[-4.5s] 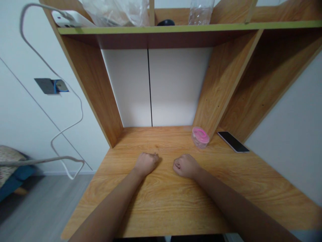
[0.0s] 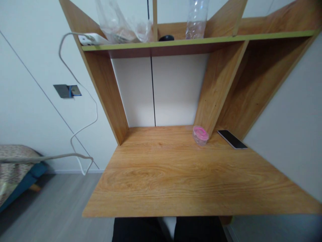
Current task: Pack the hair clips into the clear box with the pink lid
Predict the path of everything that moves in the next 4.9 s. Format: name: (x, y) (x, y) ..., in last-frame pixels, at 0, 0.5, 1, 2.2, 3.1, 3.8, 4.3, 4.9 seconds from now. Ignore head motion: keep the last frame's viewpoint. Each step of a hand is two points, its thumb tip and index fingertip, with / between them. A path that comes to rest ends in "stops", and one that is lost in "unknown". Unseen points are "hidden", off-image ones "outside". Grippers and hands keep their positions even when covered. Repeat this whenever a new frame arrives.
clear plastic box with hinged lid: (201, 136) (198, 130) (196, 134) (170, 147) (170, 147) (169, 146) (171, 147) (171, 147)
pink oval tray: (201, 133) (198, 128) (196, 132) (169, 145) (170, 144) (169, 145) (171, 145) (172, 145)

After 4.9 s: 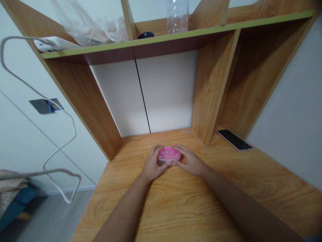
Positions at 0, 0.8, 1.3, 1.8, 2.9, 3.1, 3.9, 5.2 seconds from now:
left hand: (171, 164)/(166, 147) (161, 155)/(160, 145) (162, 159)/(159, 146) (151, 148)/(147, 147) (167, 160)/(162, 147) (170, 164)/(162, 147) (168, 161)/(162, 148) (168, 161)/(160, 148)
right hand: (175, 162)/(170, 148) (175, 163)/(176, 140) (174, 164)/(175, 145) (173, 164)/(175, 149) (173, 162)/(172, 148) stops

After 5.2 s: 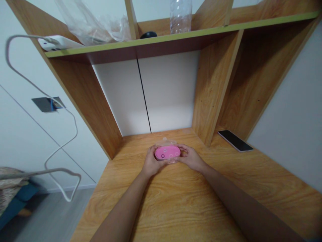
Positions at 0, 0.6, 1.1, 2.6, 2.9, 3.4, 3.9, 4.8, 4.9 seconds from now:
pink oval tray: (168, 153) (167, 151) hidden (141, 153) (144, 155) (146, 155) (142, 152) (145, 156) (145, 156)
small ring-shaped hair clip: (163, 156) (162, 154) hidden (141, 163) (142, 164) (145, 167) stops

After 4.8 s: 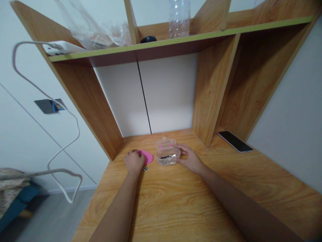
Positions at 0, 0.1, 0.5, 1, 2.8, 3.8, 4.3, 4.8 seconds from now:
clear plastic box with hinged lid: (168, 154) (168, 154) (168, 154) (167, 153) (161, 151) (164, 150) (165, 151) (164, 154)
left hand: (141, 154)/(141, 153) (140, 153)/(141, 152) (159, 156)/(160, 149) (158, 160)/(157, 143) (127, 151)/(131, 150) (136, 148)/(139, 150) stops
right hand: (175, 159)/(173, 147) (175, 159)/(173, 147) (174, 162)/(173, 145) (173, 166)/(173, 144) (171, 163)/(162, 159) (177, 153)/(175, 143) (176, 160)/(170, 147) (175, 160)/(172, 155)

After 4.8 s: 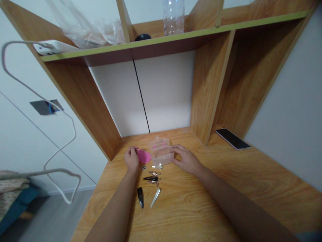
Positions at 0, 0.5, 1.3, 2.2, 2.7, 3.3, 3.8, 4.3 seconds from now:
left hand: (134, 148)/(138, 149) (135, 148)/(138, 149) (132, 149)/(135, 150) (138, 151)/(142, 154) (141, 152)/(145, 156) (147, 157)/(149, 159) (148, 157)/(149, 161) (148, 158)/(152, 159)
right hand: (173, 159)/(170, 154) (173, 158)/(169, 149) (174, 152)/(172, 146) unknown

